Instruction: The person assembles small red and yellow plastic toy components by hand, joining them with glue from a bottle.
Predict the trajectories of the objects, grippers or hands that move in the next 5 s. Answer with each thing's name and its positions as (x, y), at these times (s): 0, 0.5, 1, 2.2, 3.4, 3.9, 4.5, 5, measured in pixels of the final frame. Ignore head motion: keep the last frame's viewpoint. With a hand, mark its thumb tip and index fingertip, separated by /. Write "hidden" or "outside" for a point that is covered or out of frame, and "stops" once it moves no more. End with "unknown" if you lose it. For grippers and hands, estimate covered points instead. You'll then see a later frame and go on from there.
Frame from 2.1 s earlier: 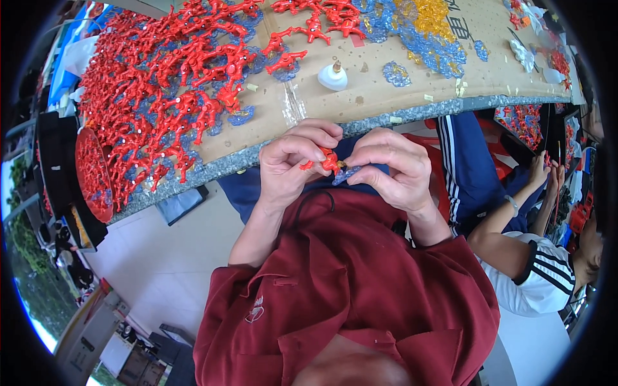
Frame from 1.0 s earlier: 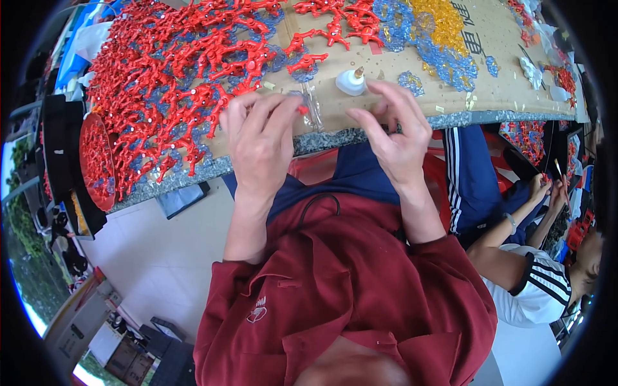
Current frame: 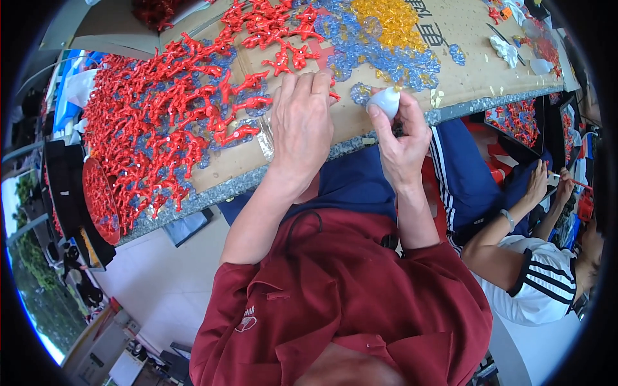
white glue bottle: (384, 102) (385, 98) (360, 153) (360, 171) (311, 110) stops
red plastic toy figure: (332, 94) (337, 86) (292, 148) (291, 150) (318, 152) (318, 165) (321, 173) (314, 178)
translucent blue and yellow toy base: (361, 94) hidden hidden hidden (347, 120) (344, 155) (337, 180) (327, 188)
left hand: (329, 96)/(325, 76) (324, 103)/(329, 78) (280, 148)/(299, 128) (278, 152)/(295, 131) (305, 156)/(320, 136) (308, 169)/(324, 153) (314, 173)/(317, 159) (309, 182)/(307, 168)
right hand: (371, 109)/(385, 92) (367, 104)/(383, 83) (342, 164)/(358, 130) (342, 181)/(354, 150) (360, 128)/(364, 115) (347, 165)/(349, 147) (340, 184)/(342, 163) (331, 192)/(331, 173)

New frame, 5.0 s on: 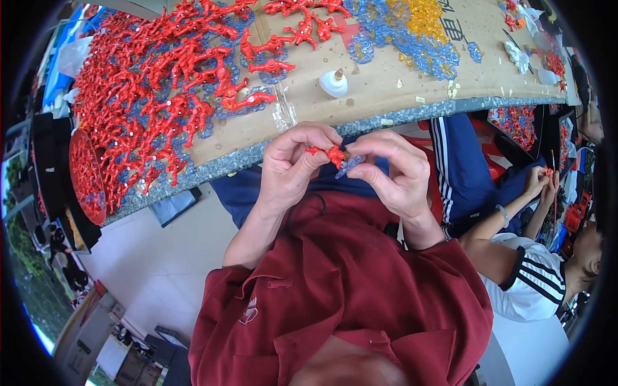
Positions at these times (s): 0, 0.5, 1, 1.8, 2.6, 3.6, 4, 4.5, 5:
white glue bottle: (334, 83) (334, 83) (334, 83) (363, 85) (413, 99) (380, 158) (386, 159) (399, 143) (319, 81)
red plastic toy figure: (333, 154) (329, 170) (320, 176) hidden (251, 114) stops
translucent blue and yellow toy base: (348, 165) (338, 183) (333, 186) hidden (256, 119) stops
red plastic toy figure: (326, 27) (326, 27) (326, 27) (326, 27) (369, 79) (305, 133) (308, 131) (308, 128) (305, 136)
left hand: (328, 158)/(326, 143) (329, 176)/(325, 167) (323, 178)/(321, 170) (315, 91)/(315, 63) (369, 98)/(362, 65) (287, 134)/(308, 117) (291, 132)/(310, 117) (292, 132)/(311, 114) (291, 138)/(308, 121)
right hand: (350, 170)/(353, 151) (345, 186)/(350, 170) (336, 190)/(340, 171) (355, 92)/(368, 73) (400, 103)/(408, 82) (359, 164)/(371, 133) (364, 167)/(375, 135) (372, 154)/(383, 121) (334, 90)/(343, 67)

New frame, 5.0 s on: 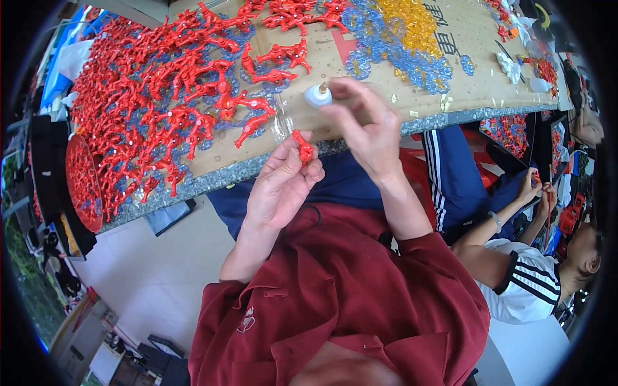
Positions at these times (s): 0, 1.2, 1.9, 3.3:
red plastic toy figure: (304, 149) (330, 160) (333, 160) (324, 183)
translucent blue and yellow toy base: (358, 66) (351, 154) (351, 168) (335, 199)
left hand: (290, 150)/(307, 134) (322, 165)/(332, 146) (326, 163)/(323, 146) (324, 190)/(318, 182)
right hand: (333, 104)/(342, 82) (357, 158)/(350, 139) (355, 172)/(354, 158) (337, 202)/(343, 186)

